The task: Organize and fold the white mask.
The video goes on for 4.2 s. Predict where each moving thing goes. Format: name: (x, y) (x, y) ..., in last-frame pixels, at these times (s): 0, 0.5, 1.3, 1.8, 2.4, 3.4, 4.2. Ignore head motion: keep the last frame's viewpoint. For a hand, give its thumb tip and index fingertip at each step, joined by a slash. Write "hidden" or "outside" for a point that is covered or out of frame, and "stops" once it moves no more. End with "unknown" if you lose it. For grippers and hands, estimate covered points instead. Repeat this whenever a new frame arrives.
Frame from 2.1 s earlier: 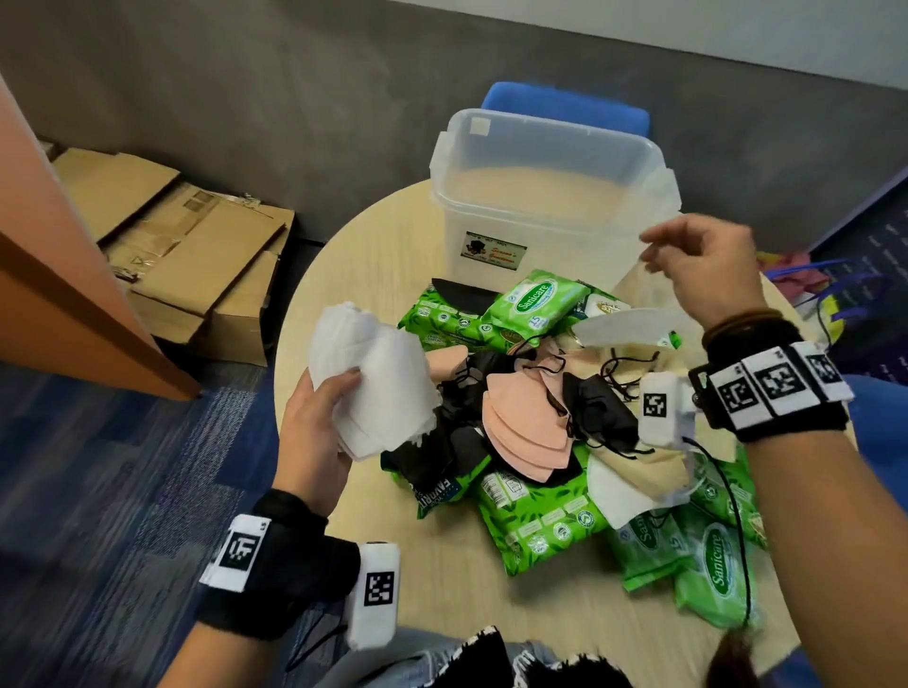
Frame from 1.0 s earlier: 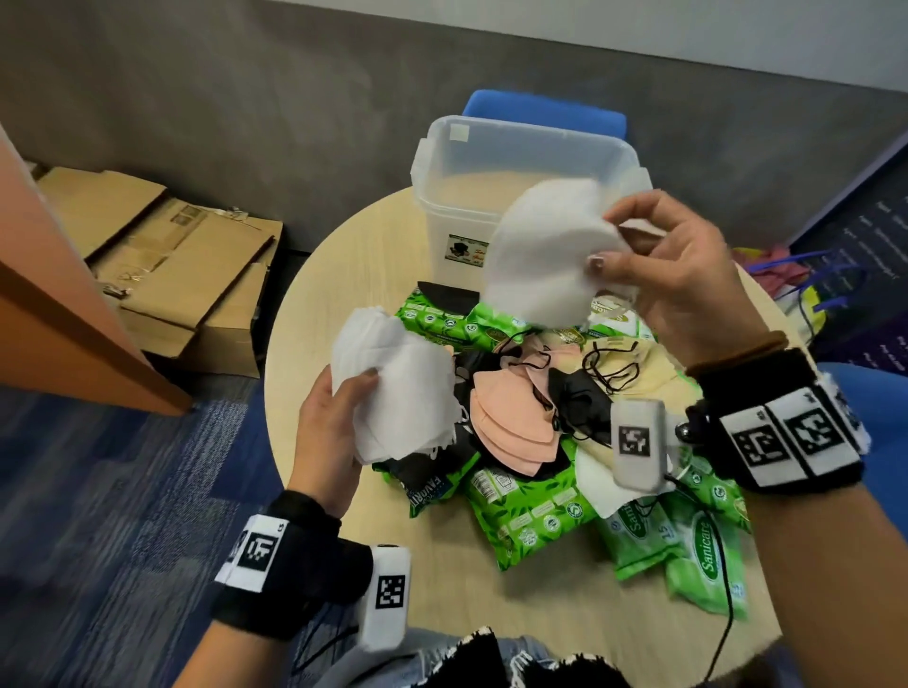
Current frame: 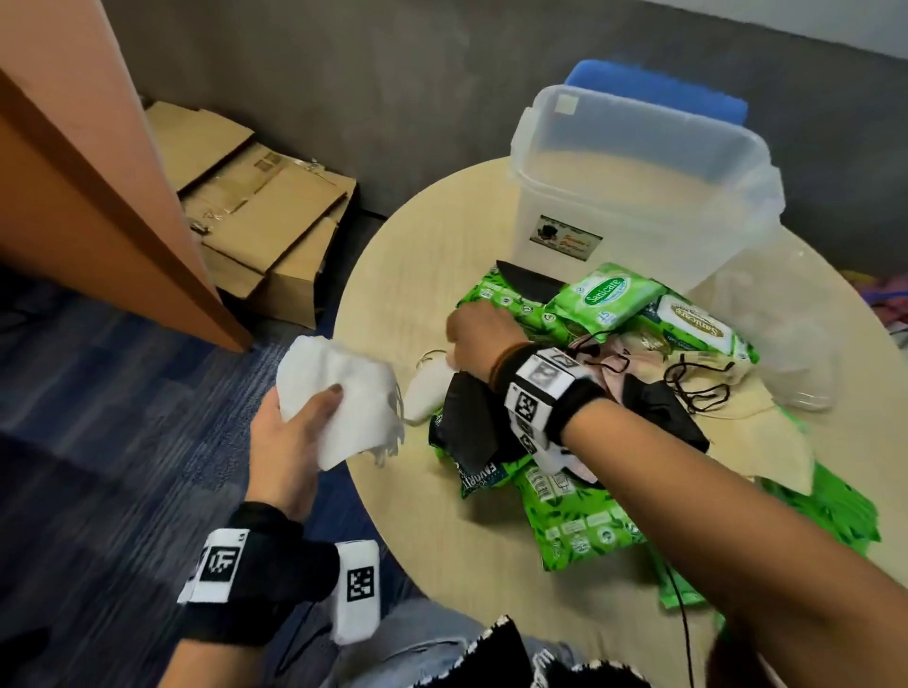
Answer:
stack of white masks: (342, 401) (323, 410) (527, 364) (522, 352) (531, 390) (413, 383) (492, 339)
white mask: (428, 387) (425, 374) (701, 321) (718, 341) (550, 405) hidden hidden
pink mask: (503, 331) (497, 320) (597, 328) (605, 337) stops
left hand: (336, 388)/(329, 365) (312, 400)/(300, 376) (519, 346)/(512, 329) (509, 329)/(519, 324) (511, 343)/(533, 345) (385, 344)/(404, 350) (486, 324)/(487, 302)
right hand: (458, 345)/(456, 333) (448, 348)/(445, 345) (693, 346)/(682, 319) (717, 338)/(736, 323) (528, 382)/(556, 302) (502, 334)/(495, 334) (626, 307)/(611, 267)

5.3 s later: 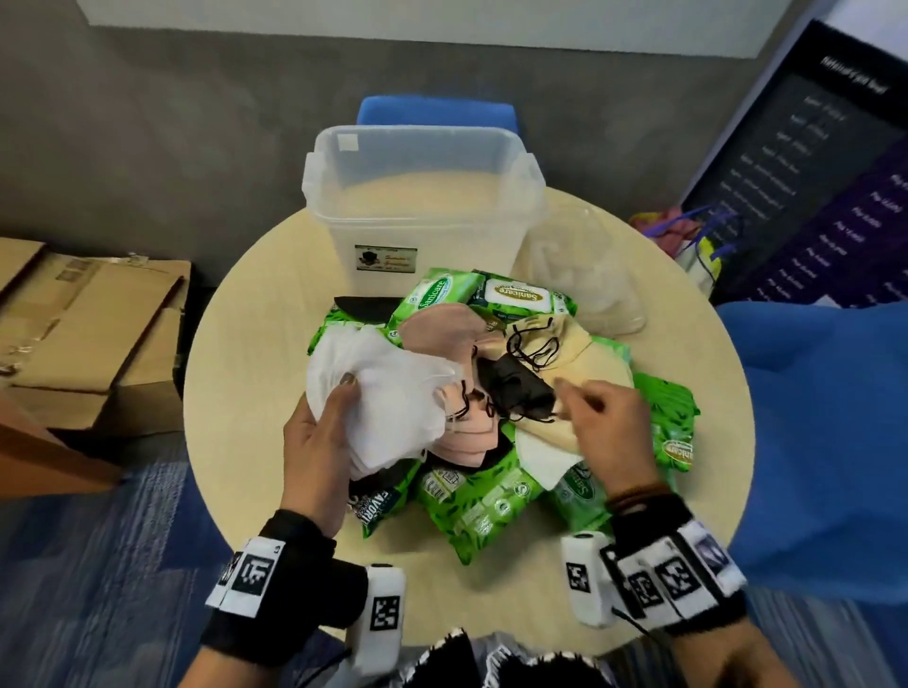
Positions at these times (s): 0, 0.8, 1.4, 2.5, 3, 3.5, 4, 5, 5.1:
stack of white masks: (380, 397) (320, 398) (371, 437) (354, 412) (342, 424) (344, 426) (338, 425) (331, 437) (332, 438)
white mask: (545, 457) (535, 423) (389, 442) hidden hidden hidden hidden hidden hidden
white mask: hidden hidden hidden hidden (467, 362) (458, 385) (496, 309) (453, 375) (451, 382)
bunch of pink, cream and black masks: (508, 383) (508, 383) (508, 383) (496, 381) (470, 374) (439, 402) stops
left hand: (351, 379)/(359, 365) (302, 387)/(303, 366) (364, 422)/(368, 408) (338, 391)/(344, 388) (324, 408)/(327, 406) (324, 408)/(332, 396) (321, 409)/(327, 393) (312, 420)/(319, 403) (312, 420)/(317, 404)
right hand: (553, 377)/(564, 420) (580, 415)/(540, 392) (405, 422)/(395, 413) (543, 364)/(552, 351) (431, 416)/(432, 410) (467, 372)/(474, 358) (529, 275)/(529, 277) (470, 413)/(479, 397) (479, 402)/(468, 394)

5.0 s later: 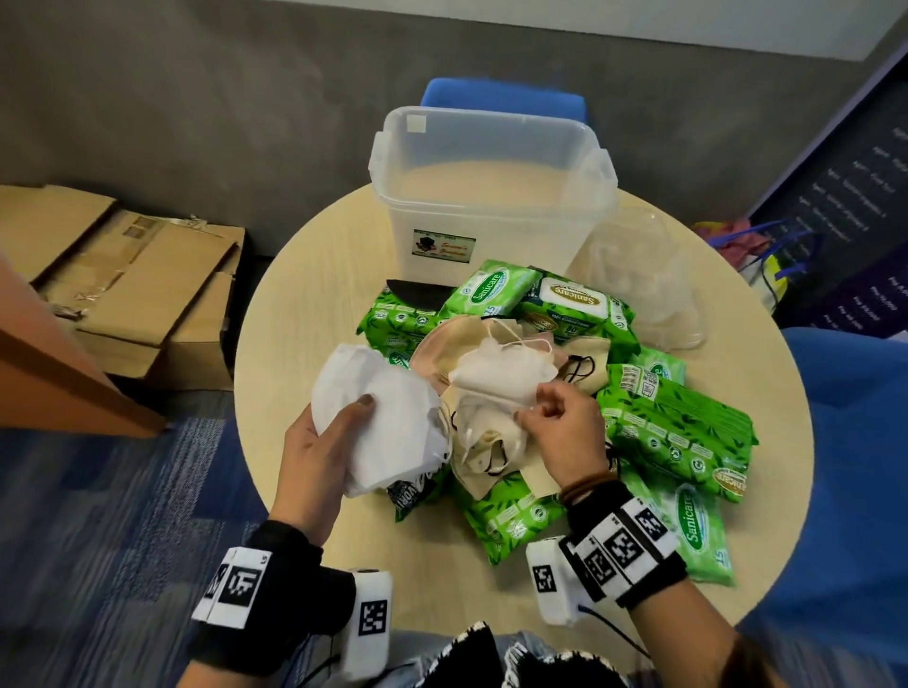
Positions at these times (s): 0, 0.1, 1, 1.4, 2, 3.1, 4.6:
stack of white masks: (379, 421) (380, 422) (386, 420) (387, 400) (405, 452) (369, 398) (316, 437)
white mask: (502, 373) (500, 380) (514, 402) (534, 383) (412, 455) hidden hidden
white mask: hidden hidden hidden hidden (534, 391) (478, 428) hidden
left hand: (362, 402)/(370, 386) (362, 402)/(368, 386) (373, 404)/(381, 393) (379, 381)/(387, 371) (394, 426)/(414, 410) (358, 373)/(369, 359) (302, 425)/(300, 399)
right hand: (516, 413)/(527, 398) (527, 403)/(517, 395) (545, 388)/(552, 376) (590, 361)/(577, 361) (412, 400)/(407, 369) (485, 349)/(479, 334) (453, 371)/(479, 347)

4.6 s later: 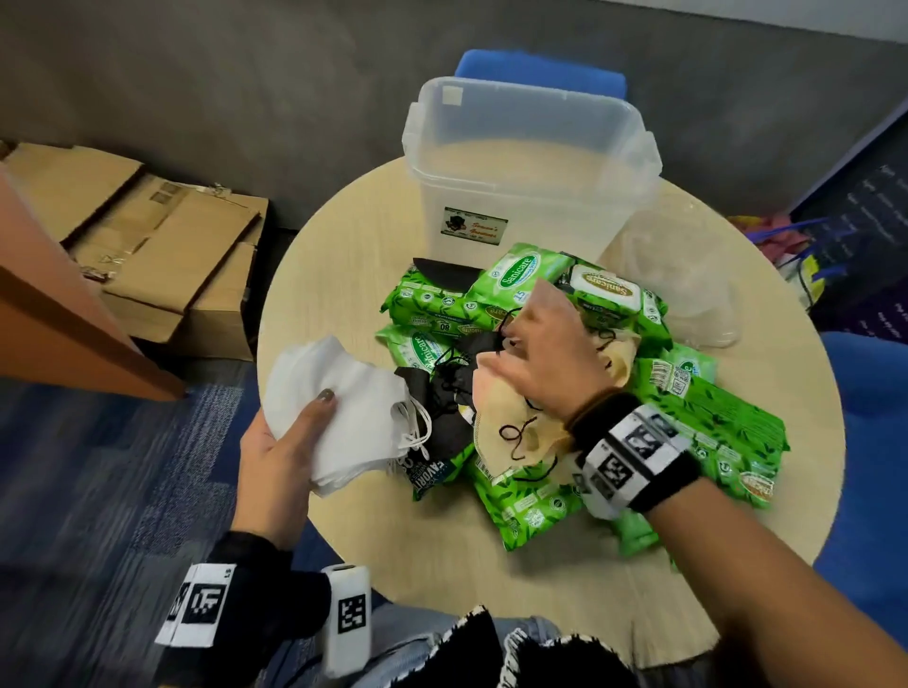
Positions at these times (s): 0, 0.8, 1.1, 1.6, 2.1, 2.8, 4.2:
stack of white masks: (340, 413) (340, 415) (336, 417) (361, 410) (349, 421) (364, 416) (464, 360)
white mask: hidden hidden hidden hidden hidden (603, 348) (614, 391)
bunch of pink, cream and black masks: (536, 397) (605, 332) (583, 362) (598, 355) (584, 355) (555, 405) (497, 447)
left hand: (327, 399)/(326, 374) (325, 400)/(322, 375) (320, 401)/(322, 377) (349, 392)/(345, 368) (336, 406)/(336, 381) (352, 403)/(353, 378) (451, 330)/(454, 315)
right hand: (479, 355)/(506, 332) (639, 308)/(636, 277) (626, 344)/(621, 314) (536, 387)/(536, 364) (606, 337)/(592, 319) (656, 309)/(647, 304) (617, 333)/(570, 265)

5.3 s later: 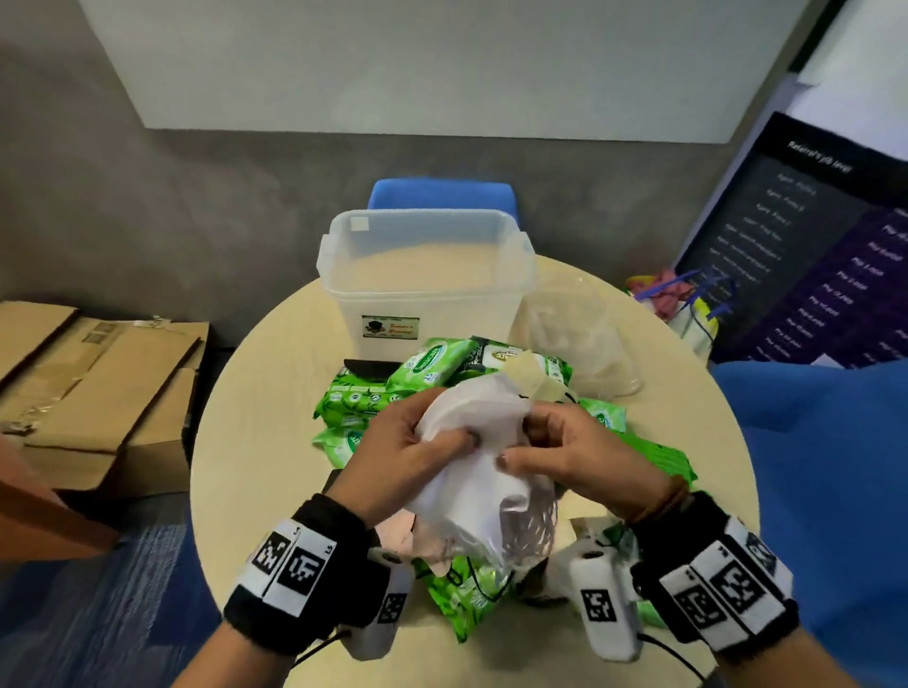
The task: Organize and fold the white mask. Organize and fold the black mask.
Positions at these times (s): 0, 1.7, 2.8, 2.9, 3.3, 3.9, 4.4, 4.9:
stack of white masks: (480, 465) (789, 316) (688, 413) (681, 417) (681, 417) (668, 412) stops
black mask: hidden hidden hidden hidden (567, 443) (535, 454) (501, 415) (480, 419)
left hand: (473, 439)/(483, 402) (644, 382)/(641, 387) (646, 405)/(647, 409) (645, 401)/(653, 405) (592, 320)/(572, 329) (502, 443)/(478, 439) (477, 407)/(468, 398) (440, 443)/(431, 410)
right hand: (496, 463)/(482, 430) (783, 325)/(789, 319) (704, 404)/(688, 396) (678, 430)/(665, 408) (676, 425)/(673, 403) (676, 417)/(673, 405) (550, 427)/(548, 414) (512, 428)/(531, 413)

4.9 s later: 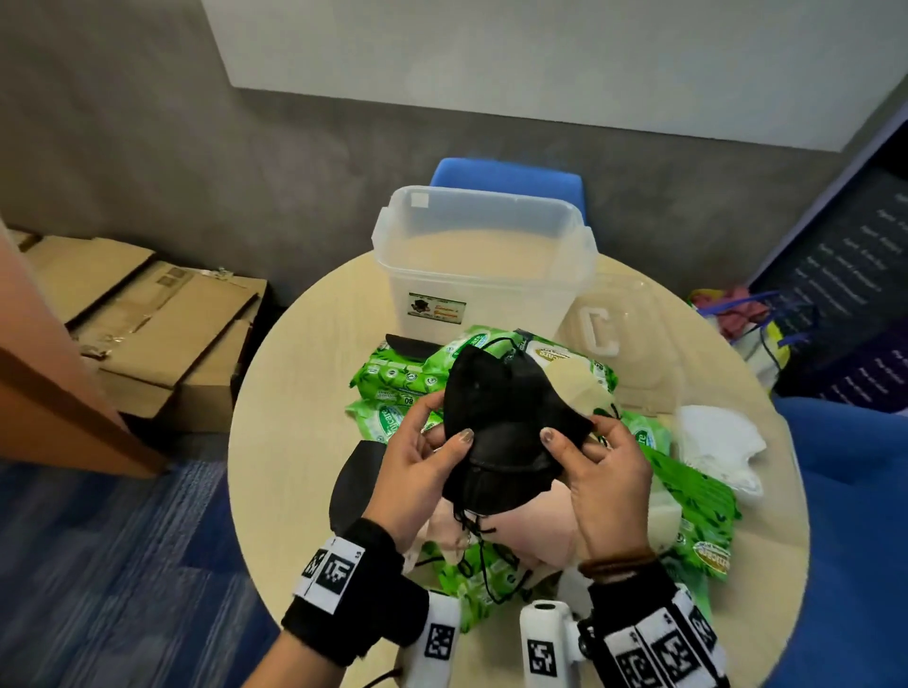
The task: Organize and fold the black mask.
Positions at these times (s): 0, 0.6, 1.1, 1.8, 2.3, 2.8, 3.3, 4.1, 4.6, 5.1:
black mask: (514, 418) (641, 456) (590, 459) (492, 494) (501, 472) (470, 408) (438, 452) (680, 449) (608, 465) (457, 484)
black mask: (490, 471) (475, 479) (463, 469) (441, 502) (453, 481) (472, 509) (457, 520) (472, 492) (430, 431) (440, 486)
left hand: (468, 436)/(463, 401) (454, 434)/(461, 432) (434, 423)/(435, 427) (494, 427)/(501, 431) (457, 428)/(472, 414) (480, 414)/(495, 401) (425, 428)/(448, 444) (464, 498)/(435, 467) (417, 413)/(412, 432) (463, 392)/(472, 438)
right hand: (546, 433)/(568, 421) (662, 437)/(694, 396) (626, 458)/(598, 422) (525, 455)/(512, 447) (539, 426)/(538, 420) (476, 391)/(491, 420) (469, 441)/(467, 397) (691, 438)/(693, 427) (621, 458)/(624, 425) (497, 452)/(475, 412)

